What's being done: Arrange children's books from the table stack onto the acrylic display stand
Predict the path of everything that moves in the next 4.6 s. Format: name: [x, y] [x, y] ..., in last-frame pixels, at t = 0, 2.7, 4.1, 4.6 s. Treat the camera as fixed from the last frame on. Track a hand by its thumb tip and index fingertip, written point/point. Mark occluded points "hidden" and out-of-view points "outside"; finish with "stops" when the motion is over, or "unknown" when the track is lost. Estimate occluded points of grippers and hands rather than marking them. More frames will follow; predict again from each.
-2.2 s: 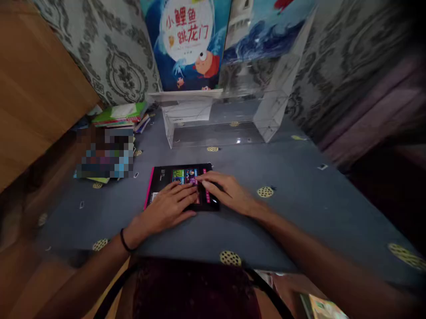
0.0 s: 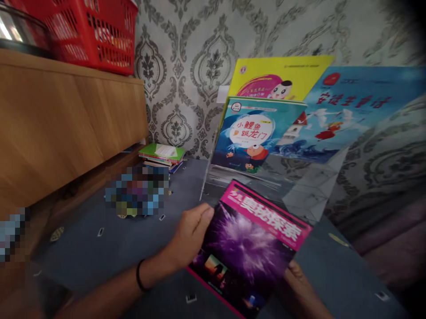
pink and purple book with starburst cover: [248, 248] [210, 249] [218, 254] [218, 254]
left hand: [214, 208]/[206, 228] [189, 215]/[192, 215] [229, 235]/[233, 228] [237, 255]/[242, 249]

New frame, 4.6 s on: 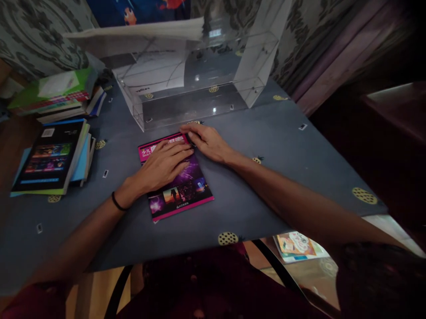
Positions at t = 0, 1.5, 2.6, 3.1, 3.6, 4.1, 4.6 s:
left hand: [189, 163]/[195, 154] [200, 199]/[212, 191] [193, 210]/[204, 196] [166, 190]/[172, 182] [169, 221]/[174, 179] [155, 177]/[151, 155] [142, 160]/[140, 143]
right hand: [186, 131]/[176, 130] [192, 163]/[179, 149] [187, 173]/[177, 156] [181, 197]/[170, 168] [181, 219]/[162, 171] [182, 185]/[174, 159] [166, 196]/[161, 175]

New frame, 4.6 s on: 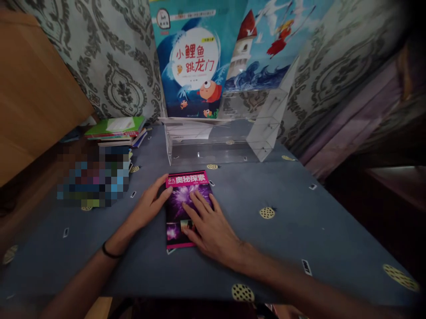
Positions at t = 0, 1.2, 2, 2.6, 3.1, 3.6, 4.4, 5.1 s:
pink and purple book with starburst cover: [189, 206] [187, 199] [188, 173] [192, 98] [194, 103] [191, 115] [191, 115] [190, 111]
left hand: [171, 187]/[170, 174] [164, 187]/[171, 172] [162, 170]/[171, 163] [160, 105]/[164, 102] [167, 108]/[168, 107] [167, 114]/[168, 113] [167, 114]/[169, 113] [165, 108]/[166, 109]
right hand: [182, 225]/[180, 204] [209, 193]/[202, 177] [212, 178]/[213, 185] [225, 99]/[222, 105] [220, 104]/[216, 109] [213, 115]/[214, 120] [215, 115]/[210, 121] [214, 111]/[213, 108]

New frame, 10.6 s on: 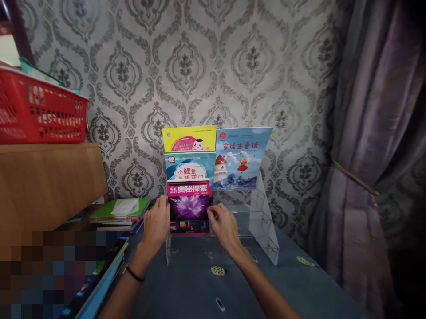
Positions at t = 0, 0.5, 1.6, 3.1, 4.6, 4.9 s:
black book with blue trim: [61, 279] [61, 279] [78, 275] outside outside outside
left hand: [166, 205]/[168, 203] [165, 205]/[167, 200] [90, 281]/[82, 266] outside [134, 307]/[148, 292] [135, 306]/[148, 292]
right hand: [209, 210]/[205, 212] [208, 209]/[206, 215] [175, 318]/outside [182, 307]/[174, 304] outside/[154, 309] outside/[165, 312]

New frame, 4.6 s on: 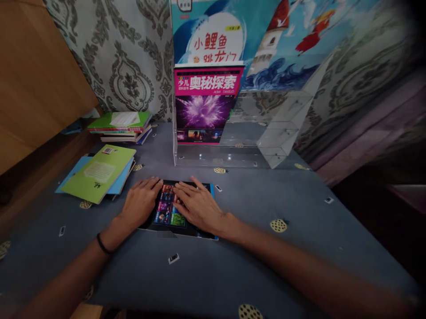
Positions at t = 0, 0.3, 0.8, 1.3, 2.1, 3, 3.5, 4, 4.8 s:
left hand: [153, 190]/[163, 182] [154, 189]/[163, 182] [162, 189]/[173, 185] [196, 221]/[219, 237] [188, 228]/[222, 243] [161, 183]/[169, 179] [163, 182]/[170, 181] [164, 182]/[170, 181] [154, 171]/[164, 173]
right hand: [172, 203]/[169, 191] [183, 202]/[179, 192] [213, 194]/[203, 190] [213, 200]/[203, 189] [209, 209]/[202, 195] [190, 239]/[173, 231] [184, 246]/[166, 235] [153, 257]/[136, 235] [143, 252]/[132, 231]

